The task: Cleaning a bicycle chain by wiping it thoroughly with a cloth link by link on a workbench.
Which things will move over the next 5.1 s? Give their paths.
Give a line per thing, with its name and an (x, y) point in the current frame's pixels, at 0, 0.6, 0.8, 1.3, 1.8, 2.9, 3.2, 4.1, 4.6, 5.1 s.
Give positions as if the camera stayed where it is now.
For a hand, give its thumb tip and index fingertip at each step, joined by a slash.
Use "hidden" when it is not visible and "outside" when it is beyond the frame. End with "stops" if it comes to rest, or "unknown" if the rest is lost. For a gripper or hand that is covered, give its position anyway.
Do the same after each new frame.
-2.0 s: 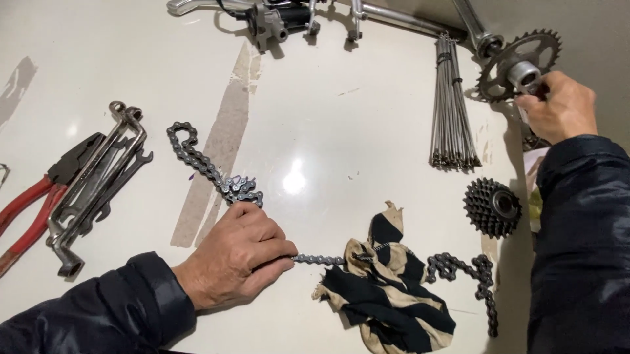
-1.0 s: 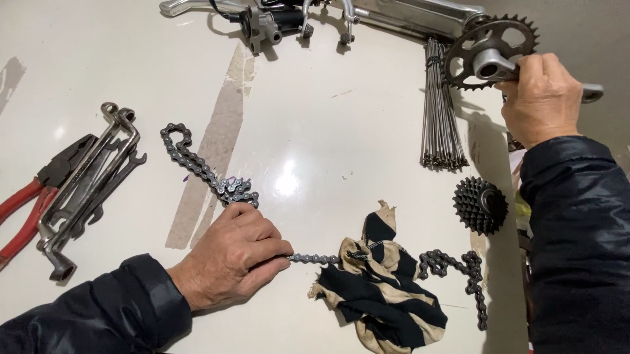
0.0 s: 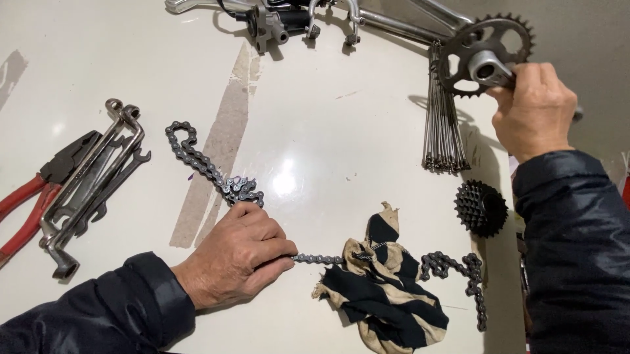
silver crankset with chainring: (486, 61) (504, 94) (511, 104) (505, 117) (502, 115) (492, 110) (488, 103) (490, 110) (487, 115) (483, 116)
right hand: (496, 87)/(516, 77) (513, 125)/(536, 118) (514, 132)/(539, 131) (497, 142)/(525, 148) (479, 132)/(507, 147) (468, 129)/(494, 137) (460, 124)/(486, 135) (464, 168)/(466, 144) (458, 160)/(474, 148) (367, 291)/(382, 240)

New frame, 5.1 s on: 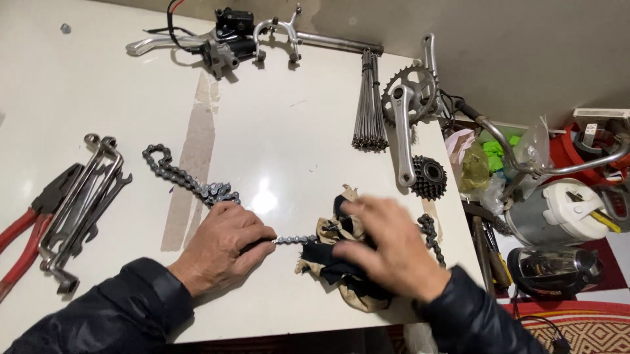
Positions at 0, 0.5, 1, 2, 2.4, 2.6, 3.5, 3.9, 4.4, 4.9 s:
bicycle chain: (282, 240) (283, 240) (281, 240) (280, 239) (279, 240) (281, 238) (272, 237) (262, 239) (280, 240) (277, 242)
black and beige striped cloth: (342, 256) (370, 231) (358, 233) (344, 233) (329, 235) (366, 229) (341, 233) (291, 232) (352, 232) (316, 232)
right hand: (337, 250)/(343, 207) (372, 224)/(371, 205) (366, 249)/(348, 229) (348, 239)/(341, 221) (340, 253)/(317, 235) (378, 246)/(368, 229) (346, 249)/(334, 228) (296, 253)/(278, 233) (360, 247)/(347, 231) (325, 255)/(303, 236)

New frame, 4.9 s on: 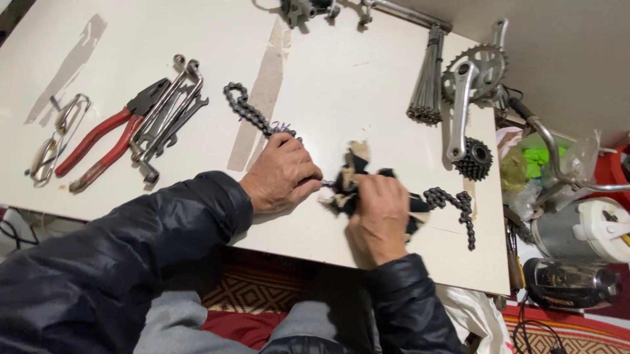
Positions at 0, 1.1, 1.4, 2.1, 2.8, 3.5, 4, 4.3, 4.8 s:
bicycle chain: (326, 184) (327, 182) (316, 181) (313, 178) (319, 175) (321, 176) (312, 175) (324, 177) (320, 181)
black and beige striped cloth: (360, 185) (384, 191) (343, 181) (373, 185) (387, 192) (391, 193) (344, 179) (391, 192) (351, 182)
left hand: (323, 183)/(316, 178) (323, 182)/(316, 176) (323, 182)/(315, 177) (308, 175)/(302, 169) (313, 173)/(312, 168) (315, 175)/(312, 169) (319, 176)/(314, 170) (318, 177)/(314, 172) (321, 181)/(316, 174)
right hand: (368, 204)/(352, 182) (385, 204)/(384, 183) (346, 197)/(335, 172) (378, 194)/(374, 174) (394, 207)/(388, 189) (400, 212)/(398, 194) (346, 197)/(339, 174) (399, 210)/(394, 190) (358, 197)/(350, 179)

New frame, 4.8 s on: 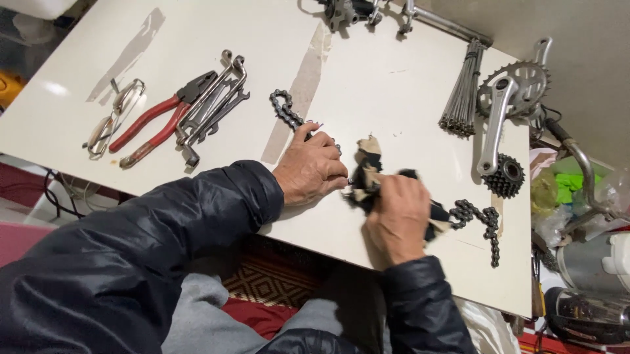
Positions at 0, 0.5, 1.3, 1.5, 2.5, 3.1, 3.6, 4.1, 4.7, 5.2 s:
bicycle chain: (348, 183) (341, 177) (315, 174) (329, 177) (359, 176) (333, 170) (337, 171) (357, 177) (329, 170) (341, 172)
black and beige striped cloth: (378, 187) (408, 199) (359, 182) (398, 189) (414, 188) (363, 174) (367, 170) (406, 189) (359, 173) (375, 170)
left hand: (349, 183)/(344, 176) (336, 152)/(338, 145) (310, 135)/(321, 133) (297, 127)/(296, 130) (320, 167)/(317, 163) stops
right hand: (383, 203)/(378, 184) (411, 214)/(409, 191) (366, 201)/(362, 180) (402, 203)/(400, 186) (425, 206)/(422, 189) (376, 194)/(361, 170) (375, 178)/(368, 155) (415, 200)/(406, 184) (365, 186)/(355, 169) (383, 183)/(379, 165)

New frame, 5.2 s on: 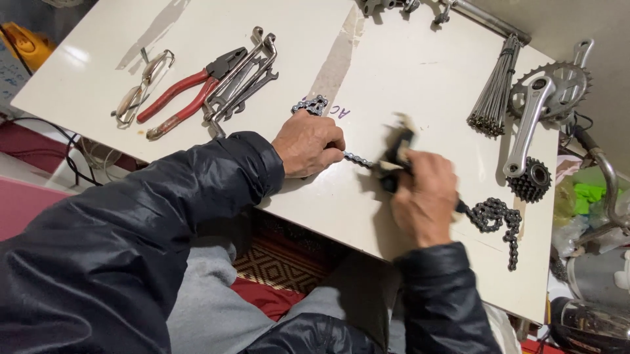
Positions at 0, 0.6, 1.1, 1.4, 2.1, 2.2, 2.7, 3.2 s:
bicycle chain: (362, 162) (377, 169) (379, 175) (371, 176) (373, 177) (375, 178) (366, 173) (350, 171)
black and beige striped cloth: (399, 162) (424, 186) (440, 183) (412, 172) (430, 182) (429, 182) (400, 179) (376, 173)
left hand: (342, 155)/(339, 150) (343, 157)/(338, 153) (325, 176)/(324, 158) (340, 161)/(339, 157) (344, 184)/(340, 166) (344, 176)/(341, 167) (347, 170)/(343, 165) (348, 172)/(343, 165)
right hand: (405, 176)/(403, 157) (432, 204)/(427, 181) (443, 196)/(448, 178) (418, 181)/(419, 164) (431, 194)/(436, 179) (430, 190)/(436, 177) (403, 195)/(402, 175) (380, 184)/(375, 169)

